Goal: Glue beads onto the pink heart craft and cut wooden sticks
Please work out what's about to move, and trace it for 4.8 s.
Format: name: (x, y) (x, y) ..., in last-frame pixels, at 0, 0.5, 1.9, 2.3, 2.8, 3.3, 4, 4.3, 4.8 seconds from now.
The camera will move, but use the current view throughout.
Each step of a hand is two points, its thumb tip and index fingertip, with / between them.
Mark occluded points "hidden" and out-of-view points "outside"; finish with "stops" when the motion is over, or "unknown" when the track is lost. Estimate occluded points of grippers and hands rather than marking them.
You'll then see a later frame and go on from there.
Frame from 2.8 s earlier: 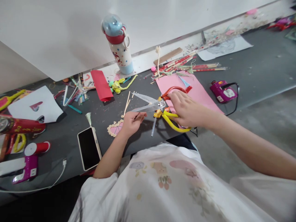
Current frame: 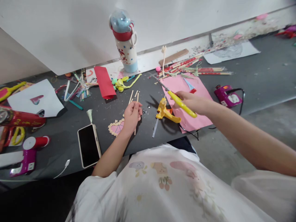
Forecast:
scissors with red and yellow handles: (171, 95) (159, 99) (152, 105) (149, 104) (153, 102) (167, 94) (158, 103) (155, 104) (149, 107)
long wooden stick: (136, 114) (146, 109) (145, 106) (141, 104) (138, 104) (135, 104) (135, 100) (134, 106) (141, 112)
left hand: (139, 101)/(140, 106) (153, 113)/(150, 116) (149, 112)/(147, 100) (146, 109)/(142, 98) (144, 108)/(137, 103) (139, 106)/(137, 106) (136, 101)/(141, 106) (139, 105)/(141, 107) (149, 114)/(146, 109)
right hand: (173, 107)/(174, 101) (160, 112)/(166, 102) (164, 106)/(162, 104) (160, 104)/(157, 102) (163, 102)/(163, 102) (166, 97)/(171, 102) (161, 100)/(156, 113) (154, 106)/(152, 113) (150, 115)/(150, 115)

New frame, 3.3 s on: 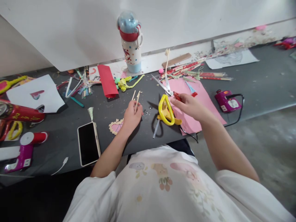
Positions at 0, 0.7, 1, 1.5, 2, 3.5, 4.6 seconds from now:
scissors with red and yellow handles: (170, 96) (161, 104) (157, 105) (152, 107) (154, 106) hidden (149, 105)
long wooden stick: (137, 104) (138, 100) (137, 105) (143, 112) (135, 107) (131, 97) (133, 98)
left hand: (141, 106)/(140, 106) (139, 101)/(143, 106) (142, 105)/(144, 107) (152, 114)/(148, 109) (142, 106)/(146, 110) (132, 99)/(135, 106) (135, 102)/(138, 110)
right hand: (169, 99)/(174, 104) (164, 101)/(159, 114) (156, 107)/(154, 114) (153, 116)/(152, 115) (159, 114)/(151, 114) unknown

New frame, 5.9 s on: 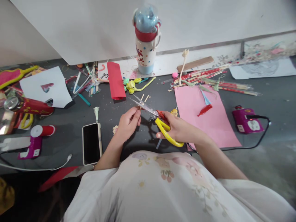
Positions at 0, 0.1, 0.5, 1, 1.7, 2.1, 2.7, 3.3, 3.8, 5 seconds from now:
right hand: (154, 135)/(158, 118) (154, 135)/(158, 118) (157, 127)/(160, 122) (157, 127)/(165, 126) (155, 128)/(161, 127) (155, 128)/(160, 126) (155, 133)/(159, 125) (152, 135)/(156, 116) (153, 133)/(156, 118) (152, 134)/(156, 119)

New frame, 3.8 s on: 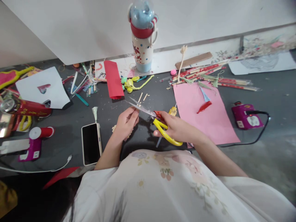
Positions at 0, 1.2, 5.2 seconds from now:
scissors with red and yellow handles: (155, 116) (155, 116) (156, 123)
long wooden stick: (137, 108) (136, 108) (120, 109)
left hand: (140, 110)/(136, 119) (140, 110)/(136, 120) (156, 111)/(163, 110)
right hand: (152, 132)/(155, 116) (152, 133)/(156, 118) (145, 120)/(145, 120)

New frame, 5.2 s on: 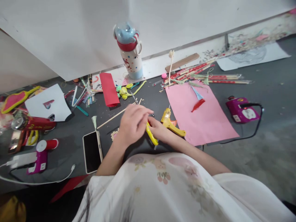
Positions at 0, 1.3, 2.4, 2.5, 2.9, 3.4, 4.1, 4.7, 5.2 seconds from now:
scissors with red and yellow handles: (149, 125) (147, 118) stops
long wooden stick: (116, 116) (128, 112) (132, 112) (131, 111) (131, 111) (121, 118) (131, 114) (122, 120) (131, 114)
left hand: (146, 115)/(152, 113) (130, 113)/(134, 114) (132, 114)/(132, 123) (131, 114)/(132, 123) (131, 115)/(131, 123) (133, 113)/(135, 114) (133, 116)/(132, 122) (134, 115)/(137, 110) (132, 117)/(135, 119)
right hand: (139, 124)/(141, 124) (143, 129)/(147, 121) (144, 132)/(150, 124) (143, 131)/(150, 123) (142, 130)/(148, 121) (143, 127)/(148, 122) (144, 130)/(150, 123) (143, 129)/(149, 123) (144, 132)/(151, 124)

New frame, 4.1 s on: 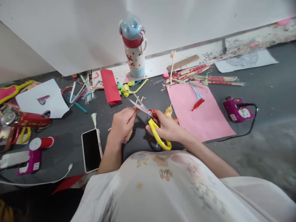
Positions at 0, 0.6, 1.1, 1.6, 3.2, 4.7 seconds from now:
long wooden stick: (135, 110) (126, 117) (135, 110) (134, 109) (120, 119) (135, 107)
left hand: (137, 112)/(136, 119) (138, 112)/(140, 107) (136, 113)/(138, 116) (138, 112)/(139, 114) (147, 125)/(151, 123) (136, 110)/(137, 119)
right hand: (147, 127)/(153, 121) (147, 126)/(152, 120) (147, 129)/(154, 121) (147, 127)/(152, 121) (145, 124)/(148, 124) (148, 127)/(152, 113)

